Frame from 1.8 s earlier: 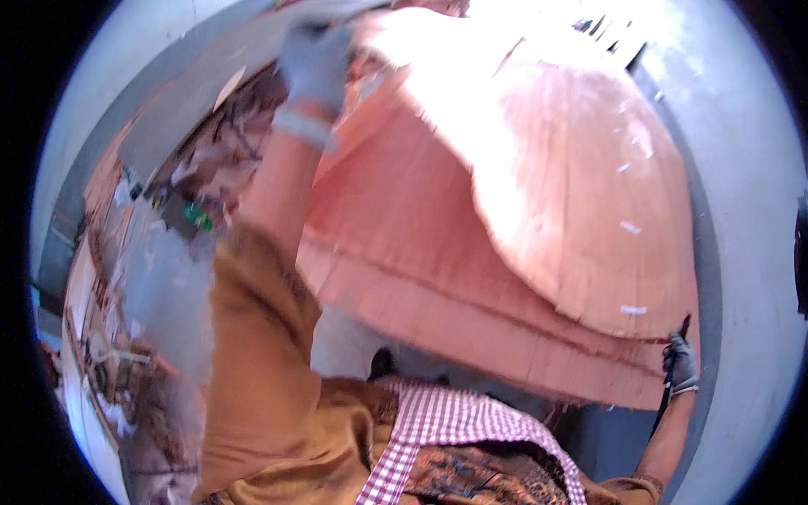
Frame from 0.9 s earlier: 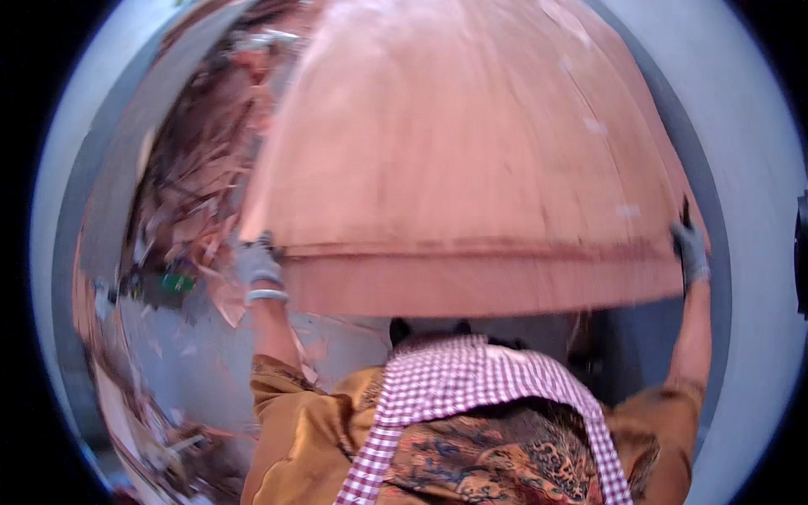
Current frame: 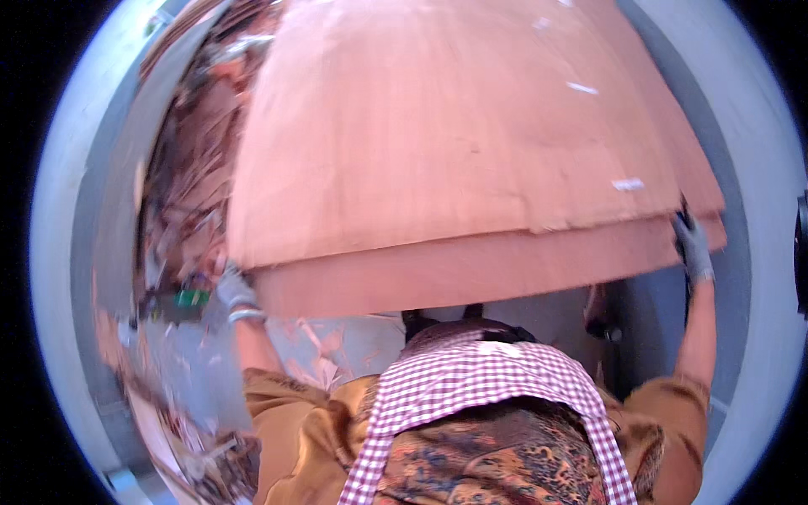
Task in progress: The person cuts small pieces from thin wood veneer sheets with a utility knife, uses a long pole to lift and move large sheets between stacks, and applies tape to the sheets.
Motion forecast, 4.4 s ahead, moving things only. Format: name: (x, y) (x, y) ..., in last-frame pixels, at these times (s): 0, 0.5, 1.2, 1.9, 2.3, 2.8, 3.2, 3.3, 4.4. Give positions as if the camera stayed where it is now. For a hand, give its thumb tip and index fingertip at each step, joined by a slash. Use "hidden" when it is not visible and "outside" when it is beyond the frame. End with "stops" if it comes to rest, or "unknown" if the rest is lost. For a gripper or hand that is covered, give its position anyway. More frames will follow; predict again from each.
large veneer sheet with white tape strips: (436, 82) (434, 38) (463, 22) (493, 35) (472, 31) stops
long blue pole: (687, 284) (687, 269) (685, 244) (689, 118) (682, 91) (415, 50) (229, 165) (204, 181) (179, 261)
dark utility knife: (686, 215) (649, 254) (694, 234) (718, 294) (709, 257) (387, 175) (255, 217) (222, 241) (156, 275)
left hand: (227, 259)/(230, 258) (360, 238)/(337, 208) (358, 241)/(338, 211) (358, 242)/(338, 214) (362, 240)/(343, 211) (310, 313)/(303, 282) (228, 461)/(223, 446) (221, 468)/(215, 459) (175, 439)/(168, 437)
right hand: (675, 221)/(676, 222) (645, 269)/(650, 267) (679, 239)/(678, 244) (709, 296)/(711, 302) (694, 258)/(693, 266) (376, 181)/(372, 195) (239, 230)/(239, 238) (216, 250)/(215, 259) (149, 283)/(154, 285)

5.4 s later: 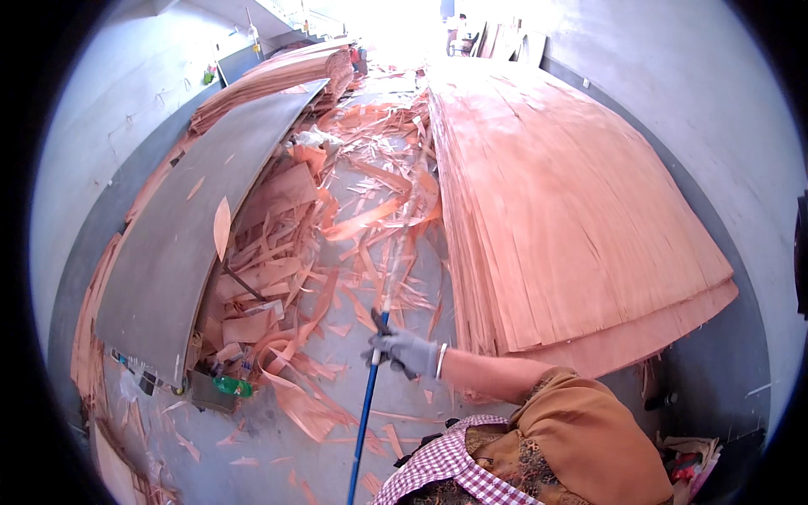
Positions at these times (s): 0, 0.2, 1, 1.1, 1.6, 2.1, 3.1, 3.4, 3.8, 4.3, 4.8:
long blue pole: (381, 335) (395, 282) (435, 279) (438, 274) (381, 254) (432, 239) (363, 253) (405, 254) (444, 228) (367, 293) (358, 249)
dark utility knife: (383, 328) (396, 282) (436, 278) (437, 274) (387, 244) (430, 241) (361, 253) (405, 261) (442, 236) (368, 319) (354, 295)
left hand: outside outside outside outside outside outside (366, 485)/(354, 479) (377, 491)/(367, 484) (364, 495)/(350, 485) (398, 477)/(395, 471) (311, 478)/(310, 469)
right hand: (373, 338)/(370, 345) (384, 293)/(377, 305) (425, 284)/(419, 295) (423, 279)/(419, 290) (374, 254)/(370, 267) (417, 249)/(411, 266) (354, 269)/(356, 279) (394, 273)/(393, 279) (429, 242)/(430, 253) (364, 332)/(368, 336) (345, 301)/(343, 309)

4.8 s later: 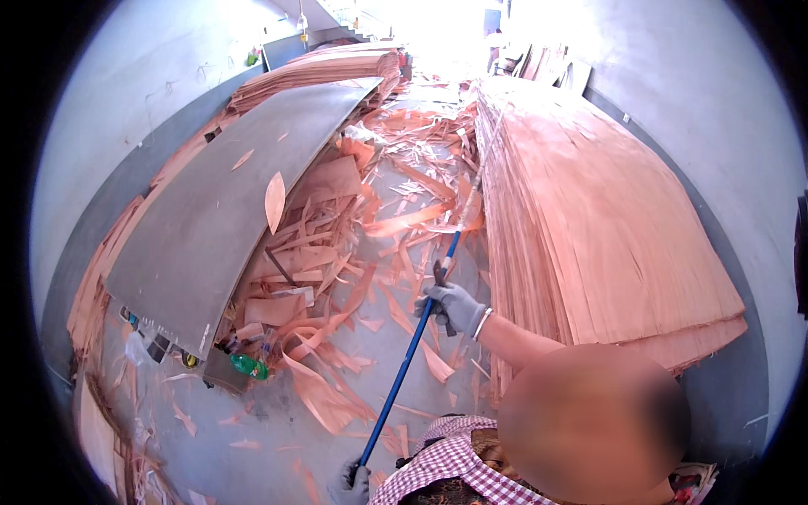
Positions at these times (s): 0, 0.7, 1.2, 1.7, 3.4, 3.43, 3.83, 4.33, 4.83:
long blue pole: (456, 237) (397, 202) (312, 190) (277, 159) (223, 155) (222, 156) (213, 166) (209, 199) (173, 286)
dark utility knife: (441, 282) (387, 235) (308, 235) (274, 207) (258, 166) (255, 165) (239, 179) (240, 244) (192, 311)
medium leaf-shaped veneer piece: (242, 159) (242, 159) (242, 159) (242, 159) (242, 159) (242, 159) (242, 159) (265, 246) hidden
left hand: (365, 467)/(362, 458) (332, 395)/(332, 390) (292, 385)/(295, 384) (259, 287)/(257, 278) (232, 266)/(230, 270) (234, 264)/(232, 268) (239, 242)/(237, 243) (243, 271)/(237, 273) (239, 382)/(236, 385)
right hand: (431, 287)/(426, 294) (378, 247)/(377, 253) (300, 246)/(301, 251) (268, 212)/(266, 219) (263, 167)/(263, 170) (260, 167)/(259, 169) (244, 177)/(244, 179) (247, 244)/(249, 250) (202, 325)/(197, 326)

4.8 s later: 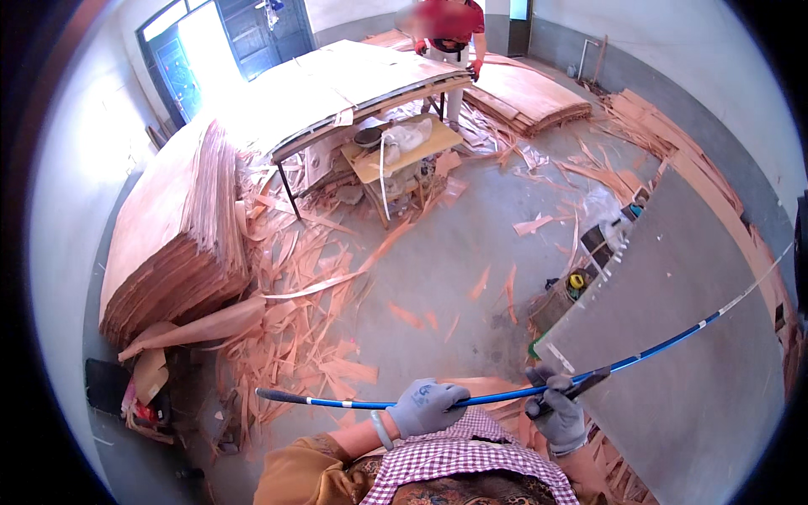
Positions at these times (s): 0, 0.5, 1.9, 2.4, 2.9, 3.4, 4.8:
long blue pole: (625, 362) (574, 240) (595, 126) (606, 107) (619, 105) (662, 134) (695, 186)
dark utility knife: (578, 388) (573, 250) (628, 139) (634, 114) (647, 112) (645, 120) (660, 183)
left hand: (464, 409)/(465, 400) (566, 201)/(583, 181) (541, 114)/(539, 110) (559, 103)/(559, 101) (580, 97)/(581, 96) (559, 109)/(556, 107) (631, 159)/(628, 161)
right hand: (553, 396)/(555, 388) (548, 251)/(554, 254) (618, 141)/(618, 138) (625, 117)/(625, 115) (637, 116)/(638, 115) (636, 119)/(636, 118) (654, 179)/(654, 179)

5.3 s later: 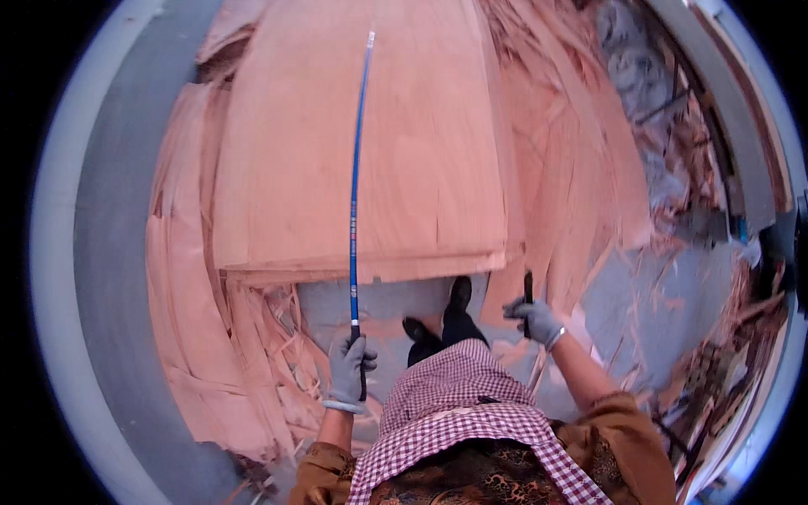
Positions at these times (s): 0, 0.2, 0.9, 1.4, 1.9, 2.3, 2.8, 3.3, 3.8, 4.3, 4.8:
long blue pole: (360, 114) (363, 139) (360, 140) (332, 98) (251, 90) (248, 76) (269, 116) (286, 127) (299, 100) (301, 96) (291, 112)
dark utility knife: (528, 293) (513, 272) (502, 226) (495, 207) (312, 188) (287, 219) (304, 239) (373, 215) (488, 194) (432, 218) (342, 197)
large veneer sheet with folded edges: (366, 95) (366, 95) (421, 138) (345, 85) (261, 86) (258, 90) (271, 131) (307, 142) (336, 118) (332, 116) (289, 103)
left hand: (358, 345)/(361, 344) (374, 372)/(372, 368) (379, 359)/(376, 357) (304, 338)/(306, 335) (221, 337)/(223, 335) (230, 331)/(231, 326) (260, 302)/(262, 302) (276, 302)/(279, 302) (278, 306)/(281, 307) (282, 306)/(284, 307) (287, 308)/(287, 309)
right hand: (512, 315)/(505, 313) (502, 288)/(498, 286) (494, 234)/(502, 230) (493, 216)/(497, 205) (317, 196)/(316, 186) (295, 224)/(293, 223) (306, 245)/(306, 243) (388, 212)/(390, 216) (487, 204)/(488, 194) (419, 225)/(428, 220) (331, 208)/(340, 203)

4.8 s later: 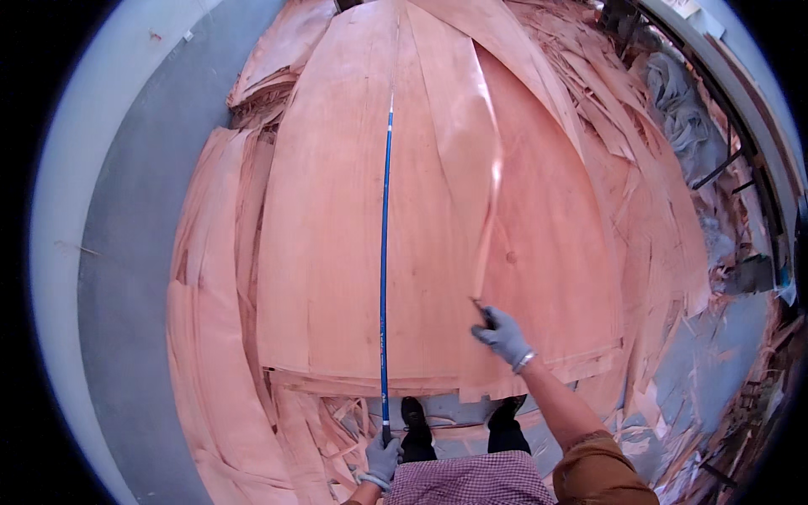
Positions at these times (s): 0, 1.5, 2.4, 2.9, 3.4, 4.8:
long blue pole: (386, 177) (471, 404) (516, 416) (559, 430) (673, 444) hidden
dark utility knife: (484, 313) (460, 341) (526, 332) (560, 332) (688, 330) hidden
large veneer sheet with folded edges: (385, 164) (360, 257) (355, 268) (369, 190) (454, 156) (794, 261)
left hand: (397, 441)/(396, 442) (470, 425)/(466, 422) (324, 382)/(326, 384) (347, 397)/(344, 389) (463, 448)/(457, 426) (725, 460)/(719, 447)
right hand: (472, 330)/(477, 319) (448, 351)/(449, 346) (510, 349)/(513, 340) (538, 355)/(538, 339) (662, 361)/(655, 344) unknown

